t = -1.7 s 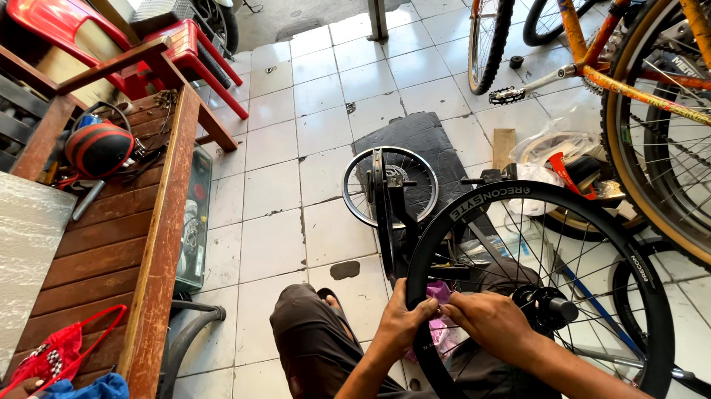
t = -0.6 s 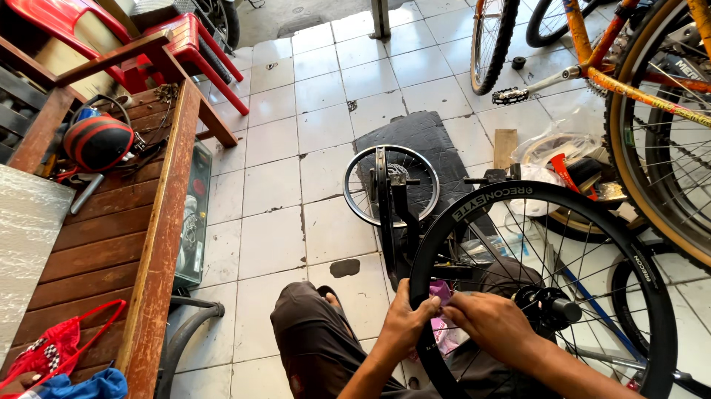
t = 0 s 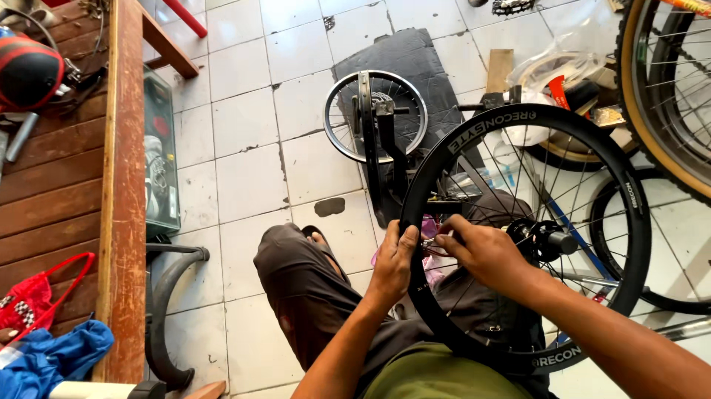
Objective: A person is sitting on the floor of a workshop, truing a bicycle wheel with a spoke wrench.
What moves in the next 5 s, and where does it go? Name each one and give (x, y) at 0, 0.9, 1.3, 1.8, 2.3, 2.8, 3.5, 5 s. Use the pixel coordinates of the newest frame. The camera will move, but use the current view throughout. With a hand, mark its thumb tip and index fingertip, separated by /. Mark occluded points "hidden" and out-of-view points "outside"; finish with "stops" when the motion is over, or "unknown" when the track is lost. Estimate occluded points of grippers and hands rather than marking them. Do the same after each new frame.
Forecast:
small metal spoke wrench: (433, 243) (436, 248) (437, 245) (437, 247) (434, 249) (435, 249) (435, 255) (441, 260)
left hand: (412, 226)/(419, 234) (418, 231)/(417, 233) (419, 233)/(418, 233) (419, 232)/(414, 225) (427, 242)/(417, 236) (417, 234)/(420, 239) (412, 237)/(415, 240) (422, 252)/(414, 255)
right hand: (441, 241)/(444, 236) (439, 262)/(440, 241) (447, 245)/(447, 241) (441, 258)/(439, 237) (437, 249)/(438, 246) (444, 246)/(443, 239) (440, 268)/(437, 247) (434, 274)/(440, 247)

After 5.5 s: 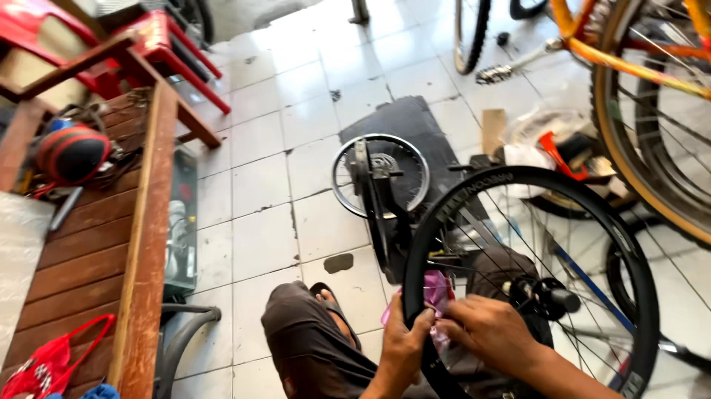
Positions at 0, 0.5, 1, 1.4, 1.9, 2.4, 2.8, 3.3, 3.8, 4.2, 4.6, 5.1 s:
small metal spoke wrench: (439, 321) (444, 314) (443, 314) (440, 327) (440, 322) (448, 302) (433, 287) (435, 285) (436, 293) (437, 295) (437, 295) (445, 295)
left hand: (430, 310)/(421, 305) (429, 312)/(425, 301) (426, 312)/(424, 306) (411, 310)/(428, 312) (420, 314)/(422, 313) (419, 278)/(420, 266) (427, 282)/(420, 270) (425, 283)/(420, 285) (426, 280)/(420, 284) (420, 287)/(431, 292) (423, 286)/(429, 287) (439, 293)/(428, 282)
right hand: (438, 325)/(452, 321) (448, 313)/(447, 304) (446, 320)/(440, 302) (448, 338)/(447, 318) (449, 335)/(447, 309) (450, 310)/(451, 283) (435, 293)/(434, 277) (441, 297)/(436, 275) (439, 295)/(435, 286) (446, 305)/(440, 298) (451, 301)/(447, 298) (454, 307)/(447, 303)

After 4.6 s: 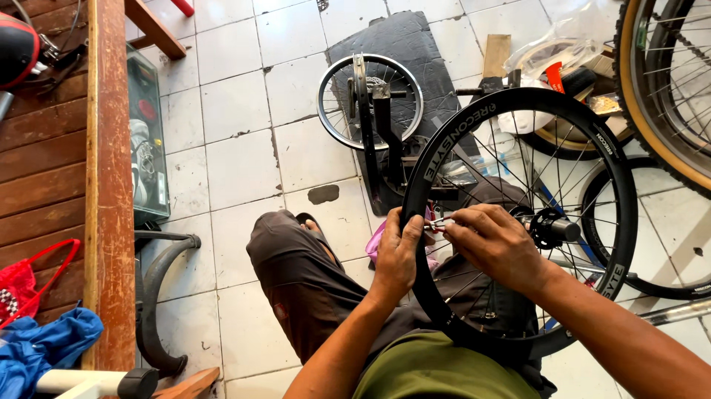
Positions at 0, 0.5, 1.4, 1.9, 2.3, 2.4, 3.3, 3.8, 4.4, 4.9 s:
left hand: (419, 216)/(425, 218) (435, 224)/(423, 213) (418, 214)/(415, 213) (424, 223)/(417, 216) (431, 232)/(420, 223) (430, 236)/(417, 225) (432, 217)/(422, 212) (432, 217)/(419, 216) (440, 224)/(424, 214) (416, 215)/(413, 218)
right hand: (449, 231)/(445, 228) (450, 237)/(444, 232) (441, 223)/(434, 213) (438, 239)/(440, 233) (446, 242)/(431, 231) (446, 243)/(431, 232) (442, 234)/(439, 216) (443, 235)/(442, 226) (445, 230)/(445, 223) (461, 231)/(454, 230)

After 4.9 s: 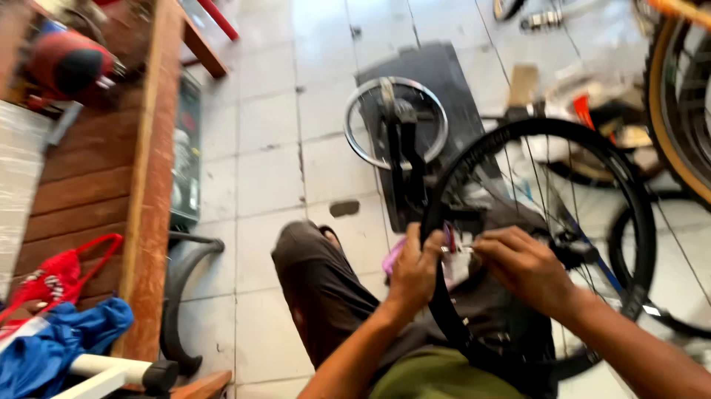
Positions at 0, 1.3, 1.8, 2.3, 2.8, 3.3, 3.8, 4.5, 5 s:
left hand: (436, 233)/(433, 236) (444, 245)/(441, 238) (447, 237)/(441, 236) (449, 245)/(443, 237) (451, 242)/(445, 239) (457, 252)/(448, 239) (455, 247)/(443, 242) (458, 240)/(445, 238) (464, 250)/(450, 236)
right hand: (480, 251)/(473, 249) (454, 255)/(462, 239) (463, 253)/(460, 245) (470, 257)/(455, 239) (464, 260)/(462, 252) (475, 263)/(460, 253) (465, 251)/(466, 244) (465, 259)/(460, 240) (477, 255)/(470, 244)

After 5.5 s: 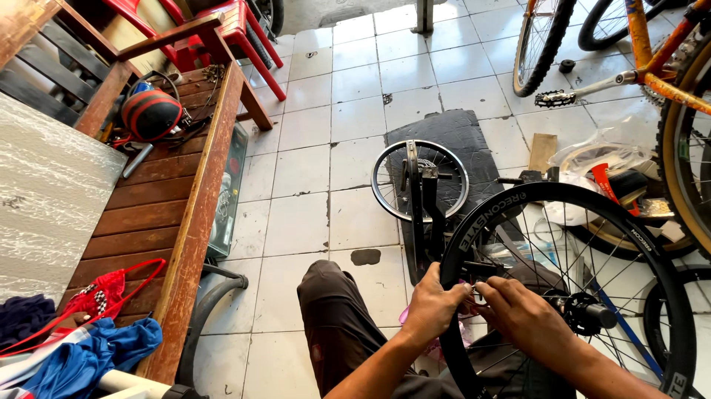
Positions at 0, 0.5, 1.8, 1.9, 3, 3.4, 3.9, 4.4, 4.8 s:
left hand: (466, 284)/(460, 278) (464, 277)/(457, 279) (481, 300)/(468, 281) (481, 299)/(468, 278) (476, 292)/(466, 287) (471, 293)/(458, 289) (476, 296)/(463, 287) (478, 295)/(468, 285) (480, 302)/(466, 284)
right hand: (481, 310)/(477, 286) (490, 307)/(473, 284) (488, 305)/(487, 297) (488, 305)/(487, 293) (491, 307)/(482, 287) (483, 315)/(482, 289) (487, 307)/(482, 293) stops

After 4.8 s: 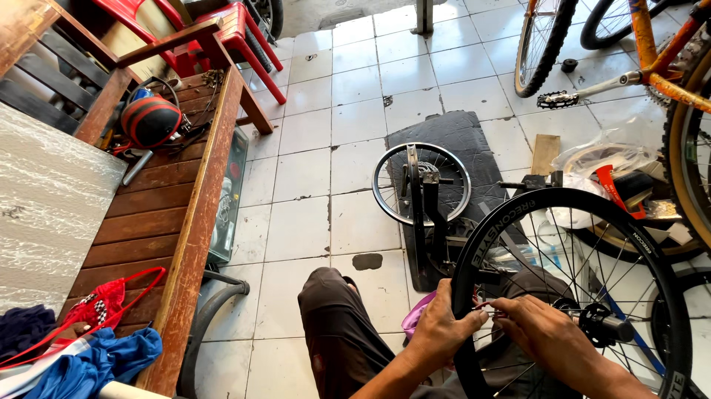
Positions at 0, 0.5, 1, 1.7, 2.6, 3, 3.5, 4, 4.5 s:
small metal spoke wrench: (488, 309) (485, 305) (482, 310) (475, 315) (479, 321) (474, 319) stops
left hand: (485, 313)/(470, 294) (482, 310)/(465, 295) (478, 308)/(470, 297) (455, 300)/(462, 308) (455, 303)/(458, 305) (455, 301)/(459, 305) (454, 305)/(458, 305) (456, 299)/(456, 292) (458, 300)/(461, 299)
right hand: (498, 325)/(490, 303) (488, 322)/(491, 314) (488, 318)/(484, 304) (485, 331)/(478, 302) (485, 335)/(479, 308) (475, 334)/(478, 313) (484, 342)/(476, 306) (484, 332)/(477, 303) (475, 329)/(470, 299)

